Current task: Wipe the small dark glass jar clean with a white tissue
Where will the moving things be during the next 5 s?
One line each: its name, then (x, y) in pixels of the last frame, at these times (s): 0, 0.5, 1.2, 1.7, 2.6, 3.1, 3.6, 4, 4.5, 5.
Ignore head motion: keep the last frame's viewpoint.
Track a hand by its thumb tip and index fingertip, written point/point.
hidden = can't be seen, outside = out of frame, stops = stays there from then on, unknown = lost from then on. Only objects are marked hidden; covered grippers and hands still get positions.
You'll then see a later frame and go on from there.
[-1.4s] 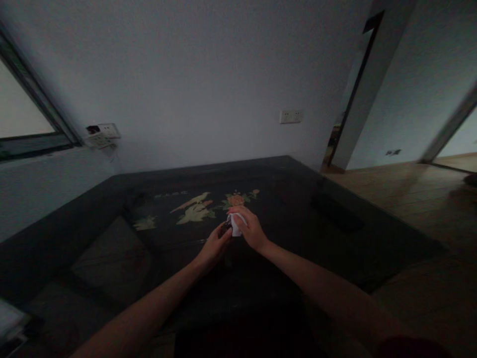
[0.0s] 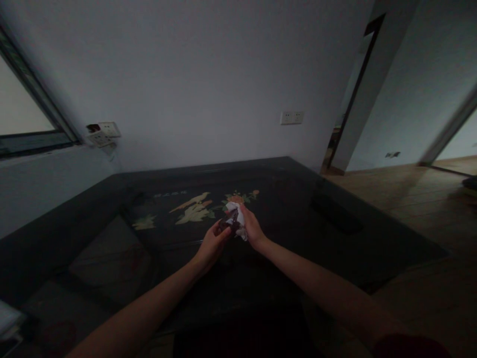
small dark glass jar: (230, 223) (222, 226) (230, 223) (225, 225) (219, 225) (217, 227) (223, 224) (219, 227) (231, 226) (223, 231)
white tissue: (239, 218) (232, 220) (238, 212) (234, 218) (230, 220) (230, 220) (235, 220) (231, 221) (243, 218) (230, 222)
left hand: (232, 228)/(233, 217) (231, 225)/(229, 220) (238, 234)/(230, 220) (238, 233)/(225, 221) (230, 226)/(221, 219) (228, 225)/(224, 218) (231, 228)/(226, 219) (231, 228)/(226, 219) (236, 237)/(232, 223) (236, 234)/(230, 224)
right hand: (240, 204)/(230, 210) (230, 218)/(226, 206) (240, 204)/(233, 211) (235, 212)/(230, 208) (233, 214)/(230, 203) (233, 216)/(227, 205) (238, 210)/(228, 204) (231, 221)/(224, 207) (242, 205)/(228, 210) (231, 220)/(223, 214)

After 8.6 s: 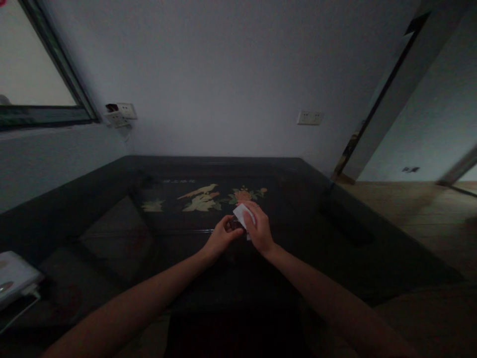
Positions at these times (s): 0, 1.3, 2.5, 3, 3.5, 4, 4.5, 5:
small dark glass jar: (234, 225) (236, 222) (243, 221) (233, 222) (242, 220) stops
right hand: (244, 212)/(236, 206) (248, 202)/(239, 208) (250, 202)/(240, 209) (241, 212)/(231, 211) (250, 201)/(239, 208) (244, 207)/(234, 208) (250, 204)/(240, 206) (247, 203)/(237, 208)

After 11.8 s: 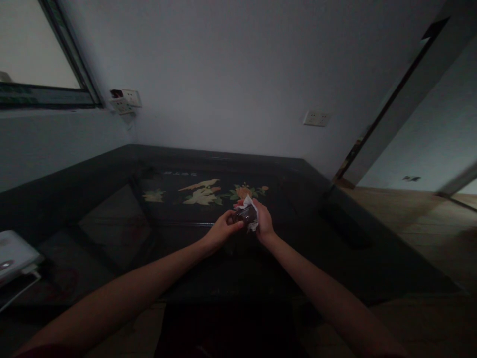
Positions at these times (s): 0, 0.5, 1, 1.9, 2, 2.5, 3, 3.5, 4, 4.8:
small dark glass jar: (244, 215) (232, 218) (246, 217) (247, 215) (247, 214) (248, 213) (245, 212) (236, 215) (241, 212) (235, 215)
white tissue: (251, 209) (237, 211) (251, 208) (253, 207) (254, 206) (255, 210) (255, 211) (248, 215) (258, 209) (241, 212)
left hand: (245, 222)/(242, 216) (246, 223)/(244, 215) (247, 225)/(244, 215) (245, 221)/(245, 212) (245, 219)/(245, 209) (245, 217)/(240, 210) (245, 218)/(246, 212) (245, 216)/(244, 212) (240, 212)/(241, 209) (246, 222)/(244, 210)
right hand: (252, 198)/(240, 204) (243, 208)/(233, 204) (252, 199)/(241, 206) (254, 196)/(243, 205) (255, 196)/(243, 204) (258, 198)/(247, 202) (259, 198)/(252, 200) (252, 200)/(243, 200) (264, 195)/(255, 196) (245, 207)/(235, 204)

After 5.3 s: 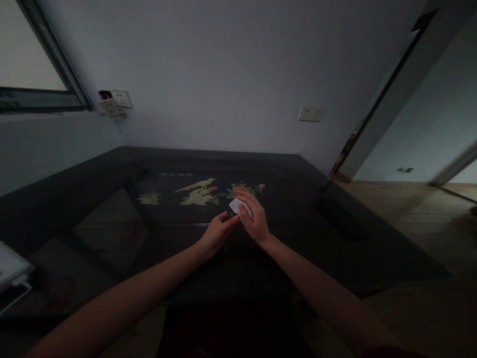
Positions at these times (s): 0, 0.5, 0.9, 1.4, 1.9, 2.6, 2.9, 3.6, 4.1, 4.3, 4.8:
small dark glass jar: (230, 213) (240, 215) (231, 216) (240, 215) (229, 218) (240, 212) (228, 217) (237, 216) (237, 215) (242, 213) (228, 218)
white tissue: (236, 207) (247, 205) (236, 209) (245, 205) (235, 210) (245, 204) (232, 210) (242, 206) (243, 208) (248, 207) (233, 212)
right hand: (240, 205)/(232, 198) (250, 196)/(237, 200) (239, 208)/(230, 201) (247, 196)/(237, 201) (240, 209)/(230, 203) (250, 196)/(236, 200) (238, 208)/(227, 204) (246, 199)/(237, 201) (244, 198)/(236, 202) (248, 195)/(236, 203) (238, 209)/(229, 206)

